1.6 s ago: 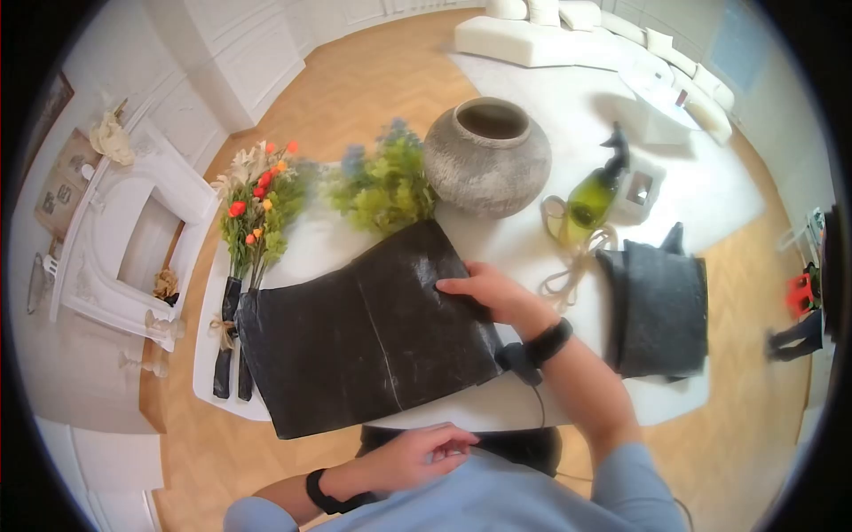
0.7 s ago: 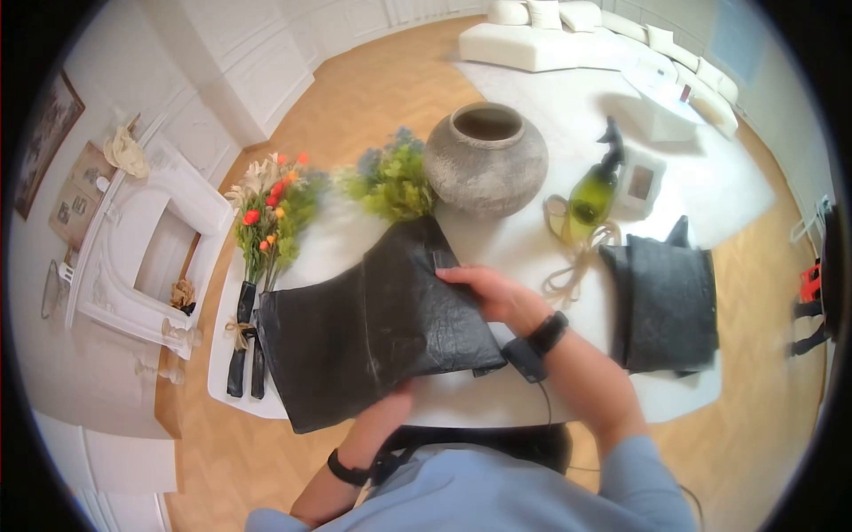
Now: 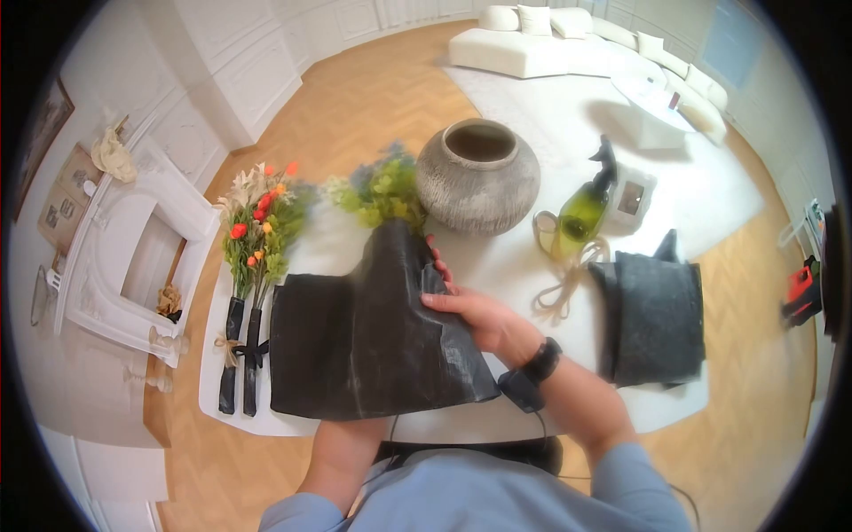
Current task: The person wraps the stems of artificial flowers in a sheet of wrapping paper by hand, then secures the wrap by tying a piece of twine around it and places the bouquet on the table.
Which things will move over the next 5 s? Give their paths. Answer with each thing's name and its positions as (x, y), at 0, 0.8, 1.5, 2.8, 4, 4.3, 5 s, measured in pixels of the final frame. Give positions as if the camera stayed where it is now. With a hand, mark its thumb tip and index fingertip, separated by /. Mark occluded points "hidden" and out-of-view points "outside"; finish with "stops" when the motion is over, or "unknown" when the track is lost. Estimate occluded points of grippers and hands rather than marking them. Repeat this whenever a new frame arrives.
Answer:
black wrapping paper sheet: (377, 339) (371, 329) (379, 318) (343, 282) (338, 273) stops
leafy bouquet with blue and white flowers: (383, 193) (382, 188) (387, 175) (322, 43) (330, 92) (321, 79) (327, 58)
left hand: (418, 238)/(451, 220) (399, 252)/(426, 234) (417, 255)/(442, 241) (343, 193)/(399, 156) (347, 166)/(398, 135) (338, 160)/(395, 133) (347, 167)/(396, 129)
right hand: (425, 297)/(409, 290) (418, 296)/(404, 303) (436, 279)/(424, 274) (388, 262)/(380, 263) (384, 260)/(370, 280) (397, 270)/(368, 293) (385, 268)/(371, 289)

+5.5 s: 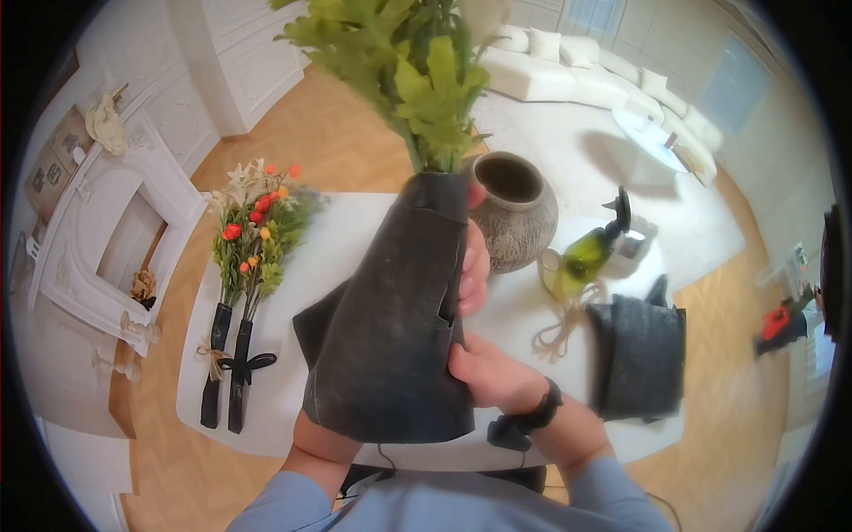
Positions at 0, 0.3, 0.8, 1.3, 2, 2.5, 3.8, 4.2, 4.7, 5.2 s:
black wrapping paper sheet: (391, 326) (386, 320) (383, 311) (421, 280) (469, 290) (450, 302) (430, 260) (414, 269) (447, 217) (456, 259)
leafy bouquet with blue and white flowers: (413, 73) (436, 75) (412, 75) (446, 8) (136, 47) (216, 15) (498, 53) (442, 61) (472, 59) (514, 66)
left hand: (411, 209)/(475, 179) (411, 208)/(479, 176) (398, 213)/(451, 164) (465, 235)/(465, 202) (411, 216)/(374, 117) (384, 205)/(370, 183) (477, 348)/(477, 355) (471, 338)/(469, 352) (466, 290)/(469, 291) (491, 372)/(494, 362)
right hand: (451, 340)/(397, 347) (434, 327)/(389, 340) (426, 318)/(403, 316) (483, 278)/(463, 293) (519, 275)/(539, 277) (542, 267)/(524, 305) (504, 248)/(467, 254) (475, 267)/(454, 273) (492, 253)/(481, 274) (539, 240)/(489, 261)

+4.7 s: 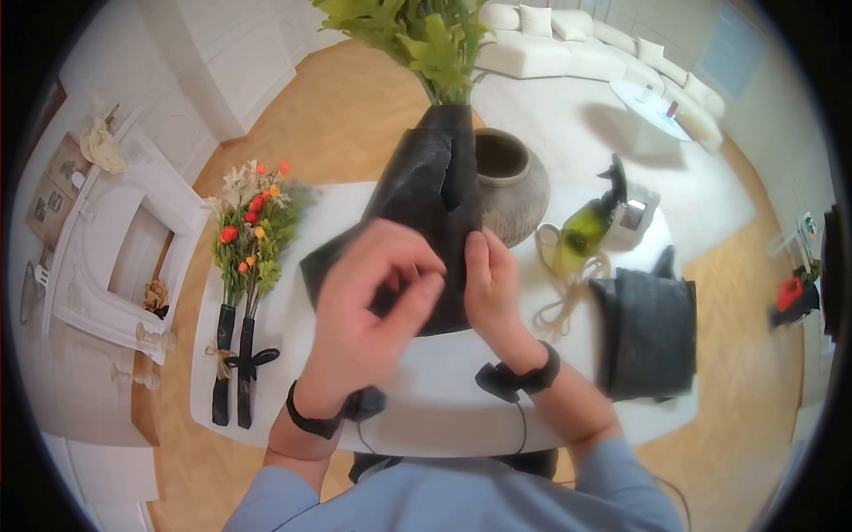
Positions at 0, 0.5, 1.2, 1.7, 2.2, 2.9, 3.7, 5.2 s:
black wrapping paper sheet: (419, 199) (427, 241) (385, 274) (362, 283) (356, 298) (368, 305) (378, 295) (375, 287)
leafy bouquet with blue and white flowers: (426, 37) (466, 37) (394, 56) (389, 39) (380, 29) (373, 49) (388, 65) (384, 80)
left hand: (428, 273)/(430, 273) (485, 355)/(489, 345) (408, 185)/(460, 158) (398, 192)/(453, 167) (392, 195)/(451, 173) (387, 187)/(445, 160) (395, 183)/(449, 158) (409, 178)/(460, 164)
right hand: (468, 232)/(461, 255) (513, 215)/(464, 240) (460, 248)/(426, 263) (426, 275)/(407, 294) (424, 277)/(388, 309) (422, 292)/(390, 319) (432, 285)/(387, 319) (439, 279)/(397, 308)

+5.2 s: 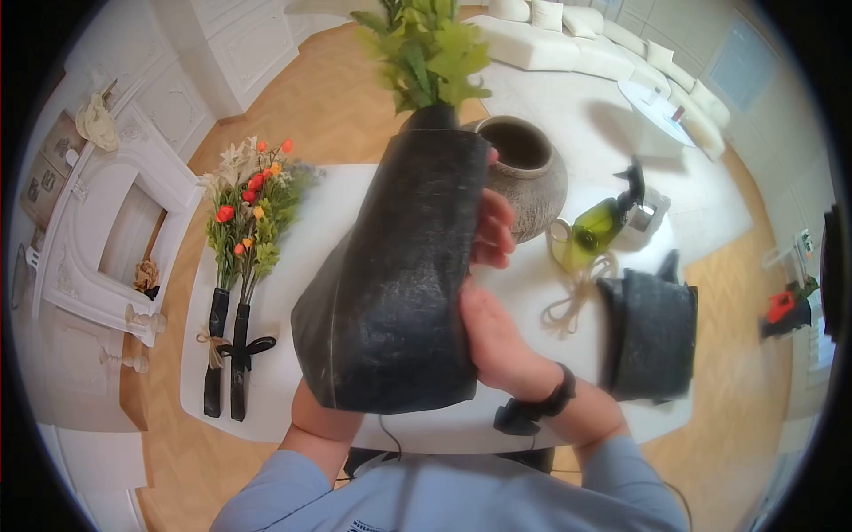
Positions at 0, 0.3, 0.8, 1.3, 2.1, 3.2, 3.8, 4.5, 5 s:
black wrapping paper sheet: (397, 279) (390, 292) (386, 287) (401, 271) (407, 260) (410, 201) (398, 201) (375, 194) (388, 192)
leafy bouquet with blue and white flowers: (423, 51) (405, 57) (407, 56) (388, 52) (433, 91) outside outside outside outside
left hand: (447, 161)/(496, 150) (419, 169)/(481, 154) (425, 178)/(485, 154) (459, 190)/(515, 177) (438, 194)/(492, 168) (207, 200)/(263, 163) (277, 260)/(263, 231) (238, 264)/(242, 247) (270, 283)/(269, 275)
right hand: (468, 273)/(417, 302) (457, 277)/(402, 291) (459, 272)/(401, 294) (462, 281)/(412, 308) (473, 254)/(411, 278) (601, 203)/(569, 211) (578, 194)/(578, 229) (552, 203)/(528, 222) (552, 201)/(540, 226)

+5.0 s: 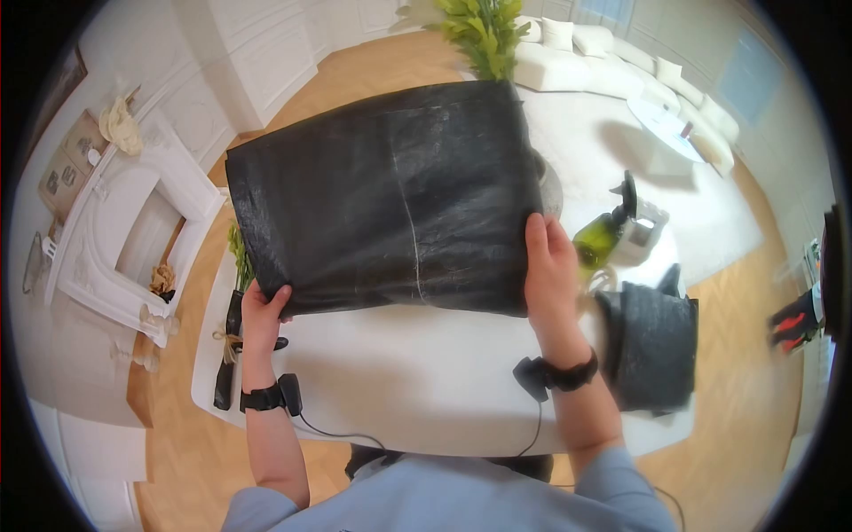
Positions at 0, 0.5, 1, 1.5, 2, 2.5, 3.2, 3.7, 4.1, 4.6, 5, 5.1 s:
black wrapping paper sheet: (393, 206) (390, 221) (421, 195) (454, 216) (420, 251) (381, 266) (382, 283) (382, 275) (373, 279) (384, 274) (381, 274) (384, 266)
leafy bouquet with blue and white flowers: (479, 33) (439, 36) (476, 45) (443, 29) (396, 44) (375, 70) (382, 85) (376, 81) (373, 86) (392, 89) (392, 100) (387, 101)
left hand: (286, 285)/(286, 278) (285, 289)/(281, 281) (333, 341)/(346, 322) (492, 279)/(495, 242) (443, 226)/(465, 183) (390, 178)/(441, 150) (399, 186)/(450, 159) (401, 201)/(431, 225) (395, 188)/(451, 158) (411, 189)/(456, 150) (382, 179)/(447, 151) (387, 177)/(438, 150)
right hand: (536, 213)/(525, 236) (518, 222)/(509, 251) (523, 220)/(500, 238) (515, 238)/(476, 246) (484, 255)/(435, 273) (449, 276)/(417, 296) (447, 302)/(395, 322) (437, 294)/(408, 304) (434, 299)/(397, 321) (446, 297)/(413, 312) (435, 299)/(401, 313) (436, 283)/(408, 283)

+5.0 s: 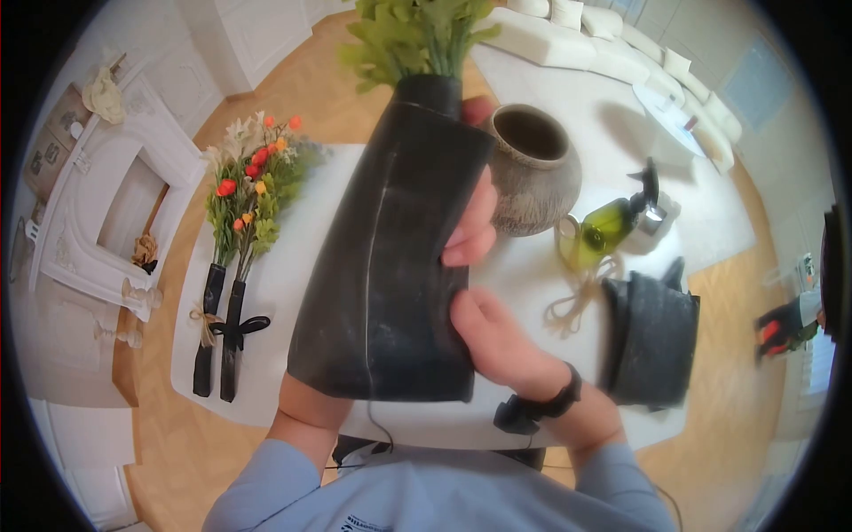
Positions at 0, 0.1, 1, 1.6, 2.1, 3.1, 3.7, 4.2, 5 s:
black wrapping paper sheet: (389, 259) (393, 249) (383, 256) (403, 252) (369, 252) (298, 300) (310, 274) (292, 276) (342, 285)
leafy bouquet with blue and white flowers: (419, 35) (412, 36) (392, 58) (428, 49) (437, 45) (440, 89) (282, 52) (280, 50) (275, 45)
left hand: (401, 133)/(490, 105) (408, 130)/(474, 104) (394, 119)/(459, 88) unknown
right hand: (453, 291)/(408, 303) (456, 272)/(418, 267) (460, 262)/(421, 281) (469, 258)/(423, 291) (454, 257)/(427, 273) (430, 287)/(411, 269) (443, 274)/(416, 287) (436, 262)/(412, 305) (427, 263)/(403, 299)

